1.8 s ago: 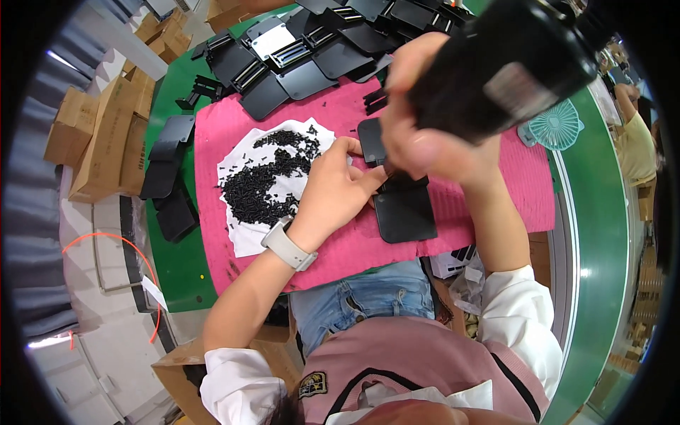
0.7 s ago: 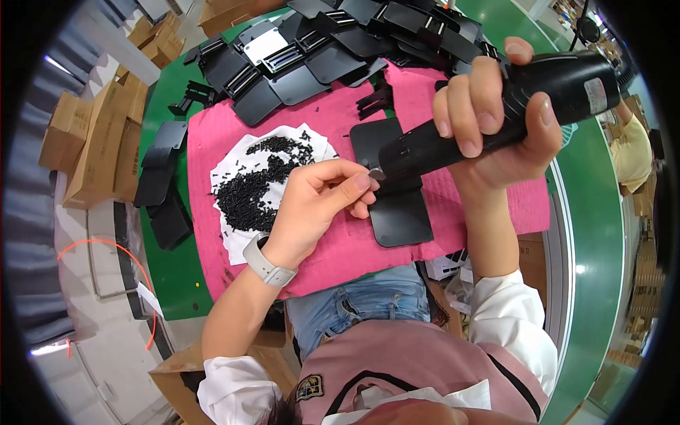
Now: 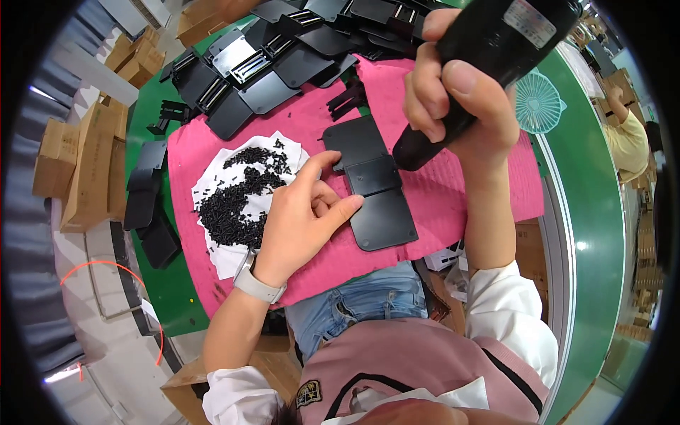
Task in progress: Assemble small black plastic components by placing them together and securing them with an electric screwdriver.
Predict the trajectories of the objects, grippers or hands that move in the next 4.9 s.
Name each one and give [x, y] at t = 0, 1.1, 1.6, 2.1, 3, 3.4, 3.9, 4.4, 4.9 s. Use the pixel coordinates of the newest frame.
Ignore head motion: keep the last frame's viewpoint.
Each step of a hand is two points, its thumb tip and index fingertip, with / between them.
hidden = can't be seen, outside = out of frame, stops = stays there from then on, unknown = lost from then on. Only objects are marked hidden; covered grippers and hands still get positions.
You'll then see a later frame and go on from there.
black electric screwdriver: [480, 66] [455, 73] [456, 71] [454, 93] [379, 94] [405, 96] [406, 86] [460, 83] [471, 104]
left hand: [357, 202]/[336, 167] [356, 203]/[346, 171] [356, 203]/[345, 172] [360, 203]/[350, 173] [356, 205]/[349, 176] [358, 205]/[349, 177] [356, 204]/[347, 176] [303, 188]/[288, 174] [239, 185]/[231, 167]
right hand: [452, 58]/[418, 28] [403, 97]/[396, 46] [398, 106]/[385, 68] [448, 77]/[403, 24] [308, 156]/[312, 95] [346, 171]/[338, 102] [343, 166]/[325, 102] [437, 70]/[434, 39] [365, 170]/[327, 166]

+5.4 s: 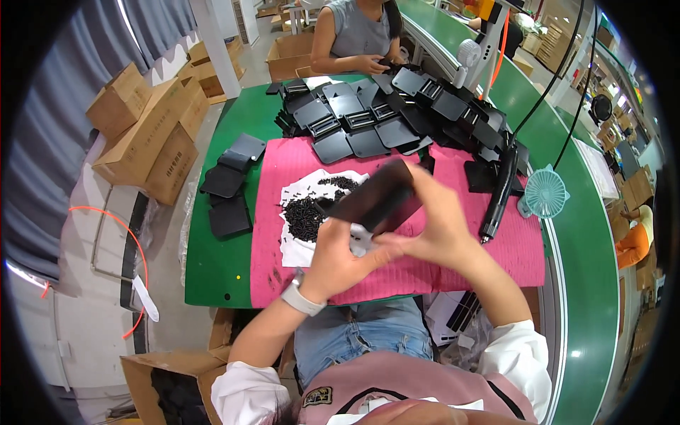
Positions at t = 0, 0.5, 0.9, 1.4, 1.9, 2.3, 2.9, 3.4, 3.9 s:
black folding plastic stand: [377, 199] [239, 259] [178, 395] hidden hidden hidden hidden hidden hidden
black folding plastic stand: [428, 92] [428, 92] [421, 91] [418, 97] [354, 177] [363, 177] [368, 178] [413, 235] [410, 232]
small black cover plate: hidden hidden hidden hidden hidden [444, 128] [372, 183] [417, 236] [414, 233]
left hand: [392, 242]/[372, 195] [207, 274]/[206, 240] [128, 383]/[135, 383] [214, 228]/[208, 206] [339, 163]/[342, 153] [350, 167]/[350, 154] [370, 187]/[358, 161] [330, 209]/[323, 192] [318, 197]/[315, 193]
right hand: [388, 227]/[397, 165] [389, 198]/[352, 214] [432, 112]/[435, 83] [425, 130]/[442, 102] [447, 150]/[444, 134] [444, 132]/[445, 125] [392, 180]/[405, 156] [425, 234]/[428, 229] [489, 196]/[499, 193]

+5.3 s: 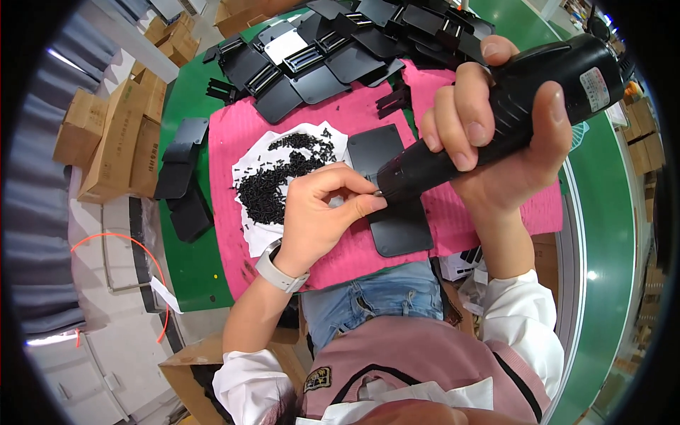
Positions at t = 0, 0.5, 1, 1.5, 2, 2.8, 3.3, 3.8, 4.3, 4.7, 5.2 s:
black electric screwdriver: [499, 119] [490, 103] [450, 104] [435, 113] [501, 132] [503, 175] [485, 179] [501, 184] [509, 153] [520, 149] [511, 144]
black folding plastic stand: [391, 191] [391, 192] [394, 199] [398, 206] [395, 193] [389, 196] stops
left hand: [380, 206]/[373, 194] [374, 186]/[357, 169] [374, 192]/[356, 175] [373, 194]/[356, 177] [377, 191]/[351, 164] [443, 238]/[430, 218] [428, 251]/[417, 207] [285, 171]/[276, 167] [275, 164]/[264, 166] [351, 186]/[349, 172] [369, 198]/[368, 177]
right hand: [584, 103]/[492, 42] [474, 107]/[424, 69] [375, 163]/[375, 108] [360, 194]/[344, 129] [511, 187]/[432, 115] [571, 229]/[532, 213] [561, 230]/[520, 198] [564, 251]/[525, 213] [579, 214]/[521, 134] [611, 174]/[570, 101] [596, 154]/[537, 82]

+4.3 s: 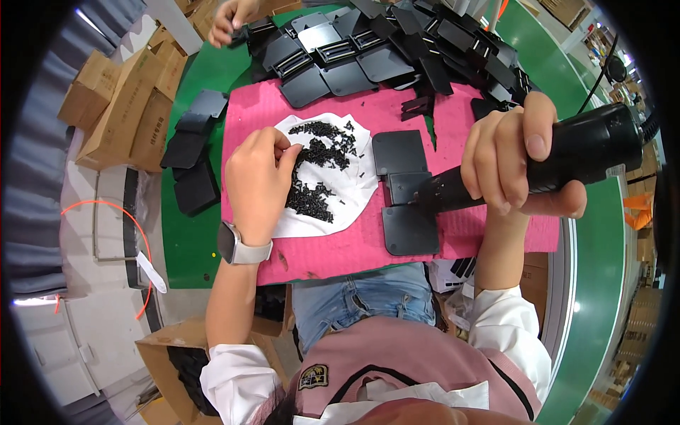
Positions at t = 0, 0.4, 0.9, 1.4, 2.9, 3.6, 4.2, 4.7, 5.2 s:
black electric screwdriver: [531, 161] [535, 160] [527, 155] [536, 122] [494, 134] [516, 140] stops
black folding plastic stand: [406, 192] [406, 192] [406, 192] [408, 193] [409, 187] [322, 207] [186, 278] [197, 366] hidden
black folding plastic stand: [424, 55] [424, 55] [424, 55] [424, 55] [424, 55] [424, 55] [424, 55] [405, 43] [345, 158]
left hand: [294, 148]/[283, 148] [373, 177]/[372, 164] [388, 191]/[389, 172] [396, 208]/[385, 171] [404, 235]/[381, 194] [301, 223]/[267, 158] [157, 283]/[152, 268] [153, 370]/[158, 361] [339, 164]/[346, 139]
right hand: [583, 221]/[544, 145] [612, 191]/[584, 126] [601, 173]/[559, 107] [537, 127]/[490, 92] [483, 133]/[477, 98] [353, 236]/[354, 195] [388, 192]/[357, 197] [434, 69]/[443, 52] [387, 185]/[378, 153]

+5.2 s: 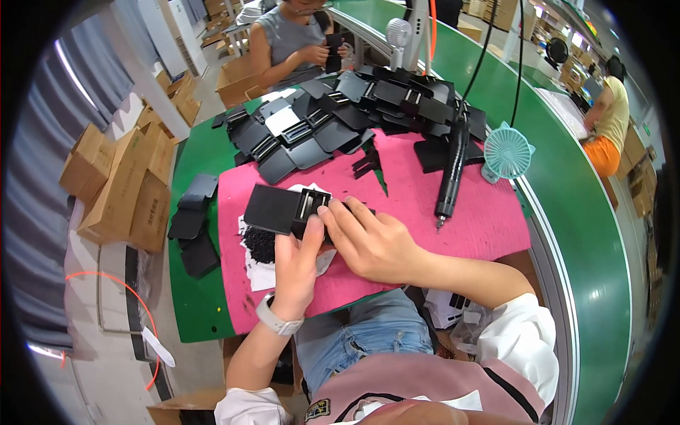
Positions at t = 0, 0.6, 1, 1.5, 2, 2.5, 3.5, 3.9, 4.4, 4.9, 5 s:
black folding plastic stand: [310, 215] [305, 204] [310, 201] [325, 218] [321, 215] [324, 216] [330, 221] [328, 220] [339, 224] stops
small black cover plate: hidden hidden [357, 162] [346, 212] [326, 202] [330, 208] [338, 214] [334, 218] [344, 218] stops
left hand: [305, 219]/[310, 201] [303, 208]/[309, 195] [315, 214]/[316, 197] [323, 223]/[330, 207] [313, 212]/[323, 201] [319, 217]/[327, 205] [319, 215]/[328, 209] [320, 215]/[328, 205] [337, 223]/[318, 216] [276, 231]/[269, 225] [273, 224]/[268, 220]
right hand: [347, 230]/[332, 206] [391, 129]/[391, 126] [370, 162]/[361, 142] [357, 209]/[325, 201] [344, 218]/[338, 198] [346, 232]/[342, 213] [347, 213]/[338, 204] [343, 211]/[333, 204] [392, 193]/[389, 183] [447, 153]/[469, 160] [441, 152]/[463, 155]

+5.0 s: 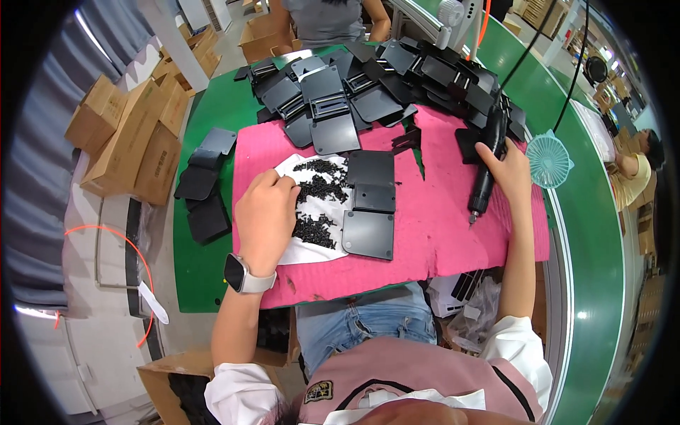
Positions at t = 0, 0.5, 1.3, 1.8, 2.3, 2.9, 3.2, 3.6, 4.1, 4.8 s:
black electric screwdriver: [489, 161] [497, 124] [497, 160] [497, 167] [485, 132] [448, 124] [449, 121] [475, 143] [466, 153] [432, 128]
left hand: [295, 192]/[290, 187] [321, 182]/[319, 176] [365, 201]/[377, 196] [366, 209]/[377, 202] [342, 189]/[340, 191] [357, 205]/[347, 208] [358, 204]/[346, 207] [364, 199]/[353, 202] [377, 220]/[369, 216] [358, 195]/[348, 187]
right hand: [482, 144]/[501, 151] [519, 109]/[478, 73] [557, 181]/[520, 111] [555, 182]/[519, 116] [465, 136]/[444, 98] [396, 155]/[402, 128] [397, 149]/[403, 128] [519, 133]/[475, 99] [520, 132]/[478, 103] [403, 124]/[391, 104]

